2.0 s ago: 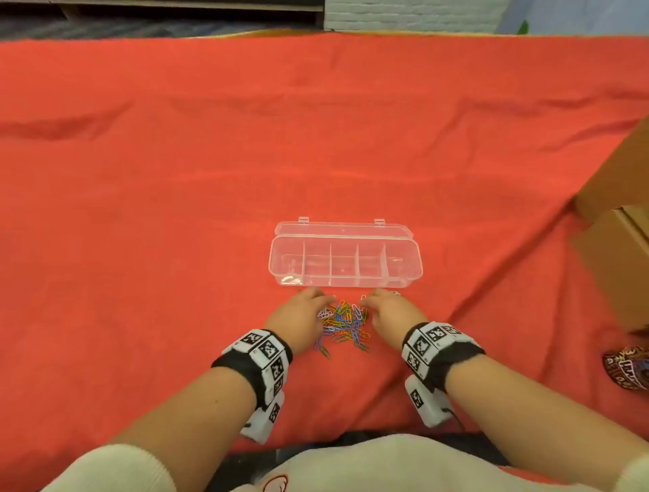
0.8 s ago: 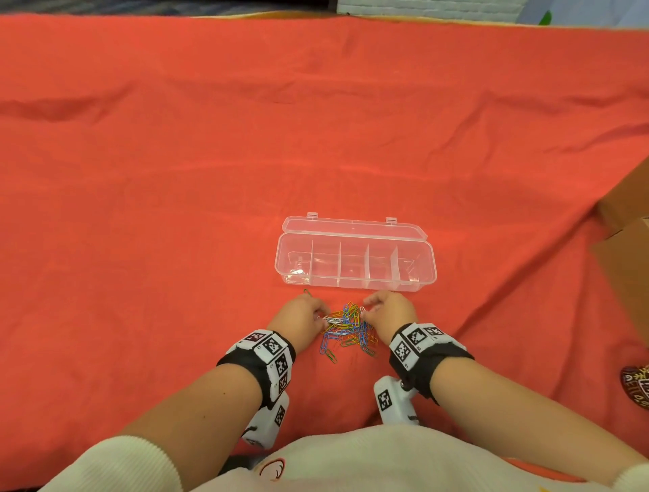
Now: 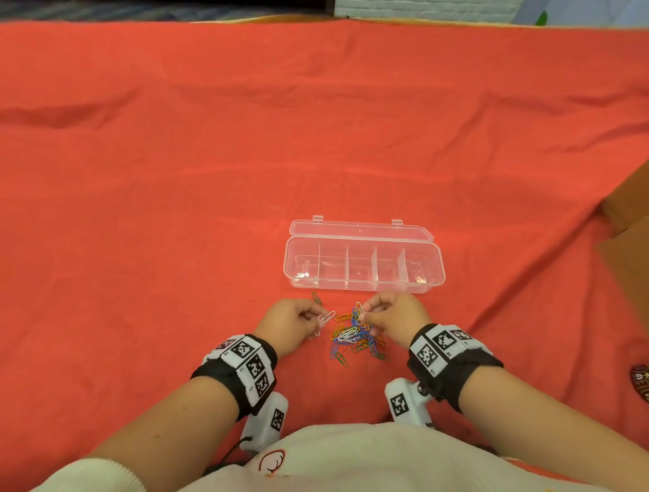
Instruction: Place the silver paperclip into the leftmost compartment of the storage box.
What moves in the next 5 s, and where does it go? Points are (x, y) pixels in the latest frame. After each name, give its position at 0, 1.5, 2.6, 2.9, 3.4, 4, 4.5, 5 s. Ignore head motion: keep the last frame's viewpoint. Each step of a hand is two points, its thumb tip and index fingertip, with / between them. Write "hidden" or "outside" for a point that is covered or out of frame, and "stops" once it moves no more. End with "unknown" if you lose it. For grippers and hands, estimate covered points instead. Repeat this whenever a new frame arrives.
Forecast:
silver paperclips: (324, 320) (299, 267) (299, 267) (299, 267) (299, 267) hidden hidden hidden
silver paperclips: (347, 334) (347, 334) (331, 334) (324, 329) (303, 319) (301, 256) (307, 267) hidden
silver paperclip: hidden hidden hidden (336, 346) (332, 344) (338, 327) (329, 286) (318, 265)
left hand: (322, 322)/(329, 317) (333, 319)/(340, 318) (336, 341)/(332, 333) (325, 338)/(329, 334) (309, 325)/(308, 321) (302, 250)/(302, 244) (290, 280)/(299, 266) (300, 333)/(303, 322)
right hand: (359, 317)/(363, 315) (374, 321)/(360, 320) (367, 336)/(366, 329) (366, 339)/(366, 339) (334, 348)/(339, 341) (346, 333)/(343, 332) (334, 291)/(332, 287) (321, 262)/(319, 263)

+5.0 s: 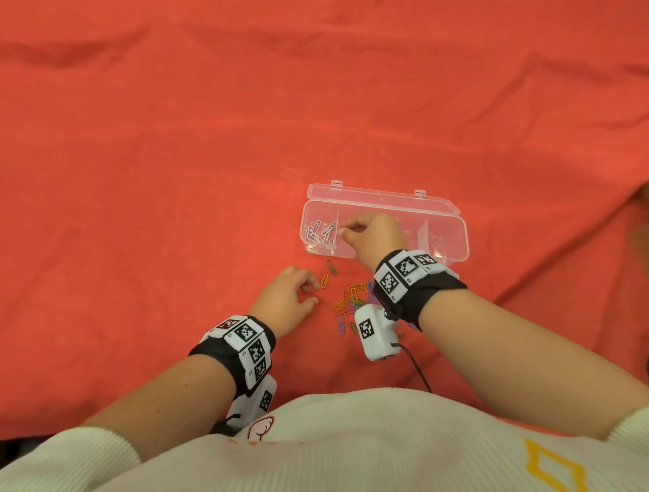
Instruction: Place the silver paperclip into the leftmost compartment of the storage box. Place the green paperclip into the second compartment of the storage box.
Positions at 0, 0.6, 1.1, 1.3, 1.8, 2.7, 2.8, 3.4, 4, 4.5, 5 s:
green paperclip: hidden hidden hidden hidden hidden hidden hidden (393, 301) (393, 298) (379, 285) (361, 289)
left hand: (314, 300)/(318, 289) (335, 284)/(341, 266) (338, 282)/(337, 269) (336, 288)/(331, 284) (333, 291)/(326, 288) (368, 301)/(370, 295) (367, 300)/(366, 295) (362, 308)/(359, 304) (339, 291)/(347, 283) (350, 289)/(357, 271) (355, 290)/(359, 288)
right hand: (341, 229)/(338, 230) (388, 301)/(387, 299) (383, 295)/(384, 282) (382, 297)/(387, 294) (400, 302)/(409, 306) (405, 304)/(407, 304) (409, 306)/(410, 304) (392, 307)/(393, 300) (398, 300)/(400, 302) (381, 292)/(375, 282) (361, 285)/(362, 276)

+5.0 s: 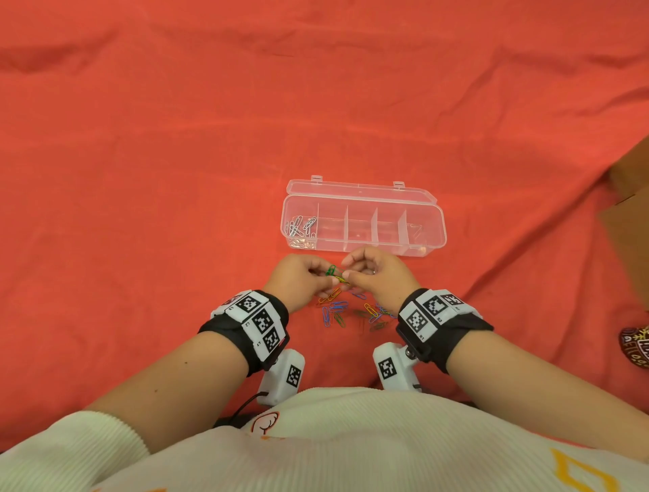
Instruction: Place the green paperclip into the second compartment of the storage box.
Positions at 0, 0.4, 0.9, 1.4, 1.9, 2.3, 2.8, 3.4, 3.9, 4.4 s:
green paperclips: (332, 270) (331, 272) (333, 268) (330, 236) (336, 222) stops
green paperclip: (343, 279) (341, 279) (348, 276) (344, 243) hidden hidden hidden hidden hidden hidden
green paperclip: hidden hidden hidden (347, 265) (341, 264) (341, 264) (343, 262) (344, 260) (334, 221) hidden
left hand: (337, 281)/(340, 279) (336, 284)/(338, 279) (335, 281)/(339, 272) (333, 242)/(333, 239) (333, 226)/(336, 210) (338, 260)/(344, 255) (325, 274)/(333, 270) (338, 266)/(334, 264) (327, 222)/(325, 224) (344, 285)/(351, 279)
right hand: (342, 275)/(342, 266) (346, 289)/(340, 273) (351, 281)/(342, 273) (353, 262)/(348, 258) (360, 240)/(352, 236) (380, 284)/(371, 288) (359, 282)/(361, 268) (364, 274)/(365, 274) (351, 227)/(350, 225) (396, 280)/(385, 278)

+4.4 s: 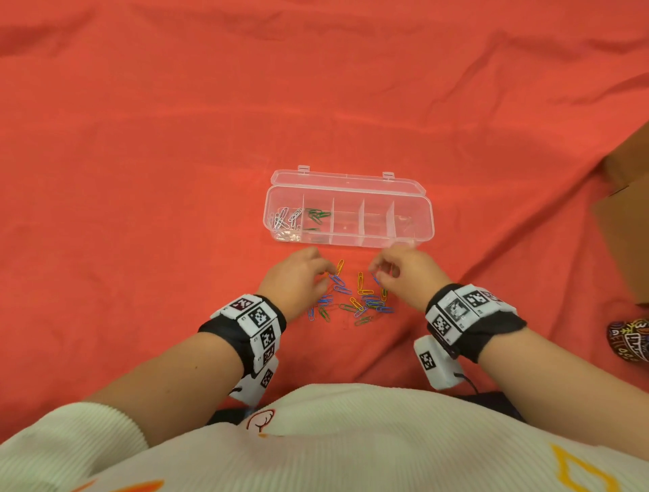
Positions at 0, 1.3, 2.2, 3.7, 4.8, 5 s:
green paperclip: (324, 314) (324, 316) (332, 321) (319, 213) hidden hidden
green paperclip: (364, 321) (364, 321) (361, 319) (323, 225) hidden hidden
left hand: (328, 278)/(335, 272) (317, 320)/(325, 308) (323, 323)/(333, 318) (312, 209)/(318, 211) (347, 310)/(344, 305) (345, 307)/(342, 307)
right hand: (381, 274)/(370, 272) (389, 295)/(391, 291) (366, 323)/(358, 317) (332, 221)/(325, 213) (389, 311)/(391, 309) (394, 309)/(387, 306)

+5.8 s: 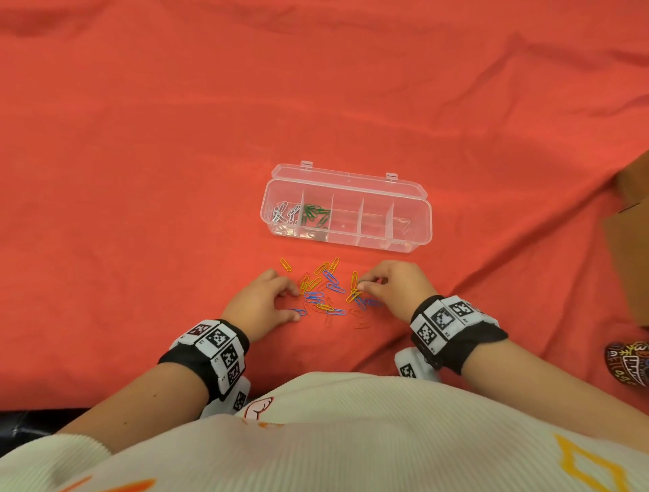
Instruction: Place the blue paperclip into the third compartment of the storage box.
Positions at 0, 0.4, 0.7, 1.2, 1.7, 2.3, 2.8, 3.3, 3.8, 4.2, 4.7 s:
green paperclip: (358, 287) (334, 234) (318, 219) hidden hidden hidden hidden hidden hidden hidden hidden
blue paperclips: (299, 312) (297, 310) (297, 308) (296, 294) (318, 297) (314, 295) (341, 215) (342, 225) stops
blue paperclips: (333, 281) (333, 281) (333, 281) (329, 277) (330, 279) (344, 276) (356, 221) (351, 225) stops
blue paperclips: hidden hidden hidden hidden hidden hidden (370, 279) (370, 279) (370, 280) (369, 280) (406, 304)
left hand: (300, 319)/(299, 296) (290, 312)/(292, 307) (288, 309)/(290, 306) (287, 294)/(291, 291) (313, 301)/(314, 294) (312, 296)/(311, 295) (336, 218)/(339, 217) (335, 209)/(342, 205) (317, 285)/(317, 279) (314, 304)/(311, 302) (310, 311)/(309, 305)
right hand: (360, 284)/(358, 283) (338, 227)/(338, 230) (335, 211)/(325, 205) (329, 291)/(333, 276) (334, 284)/(339, 284) (346, 280)/(349, 278) (353, 227)/(369, 229) (360, 218)/(352, 216) (372, 274)/(370, 272) (372, 283)/(372, 282) (412, 313)/(404, 302)

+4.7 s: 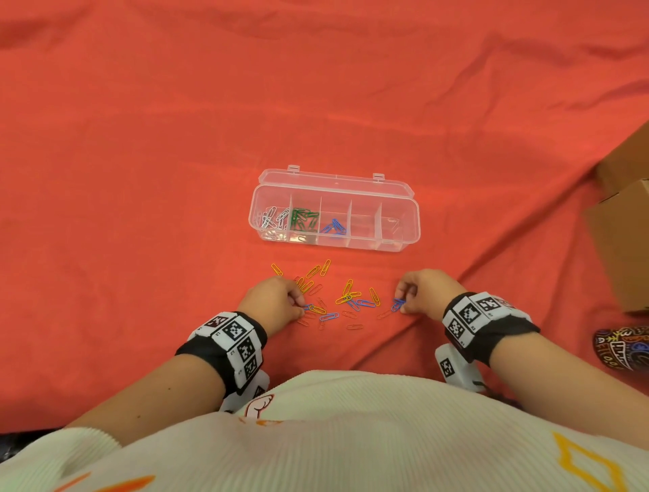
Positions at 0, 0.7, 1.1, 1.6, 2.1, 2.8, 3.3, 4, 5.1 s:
blue paperclip: (308, 307) (316, 286) (326, 223) (329, 215) (326, 220) (326, 220) (326, 220) hidden hidden
blue paperclips: (399, 303) (362, 266) (348, 217) (340, 223) hidden hidden hidden hidden hidden
blue paperclip: (329, 318) (329, 318) (329, 318) (329, 318) (333, 316) (331, 316) (322, 301) (336, 223) hidden
blue paperclips: (362, 303) (362, 303) (362, 303) (362, 303) (359, 301) (351, 301) (353, 299) (342, 225) hidden
left hand: (303, 315)/(302, 309) (312, 292)/(314, 284) (321, 224)/(320, 222) (325, 231)/(333, 226) (329, 317)/(329, 311) (328, 318)/(329, 316) (317, 307)/(324, 300) (332, 228)/(331, 224) (310, 297)/(297, 283)
right hand: (405, 311)/(396, 301) (362, 272)/(363, 269) (353, 217)/(348, 216) (350, 224)/(344, 222) (364, 306)/(366, 298) (349, 310)/(361, 303) (358, 302)/(362, 298) (346, 228)/(346, 229) (370, 301)/(379, 294)

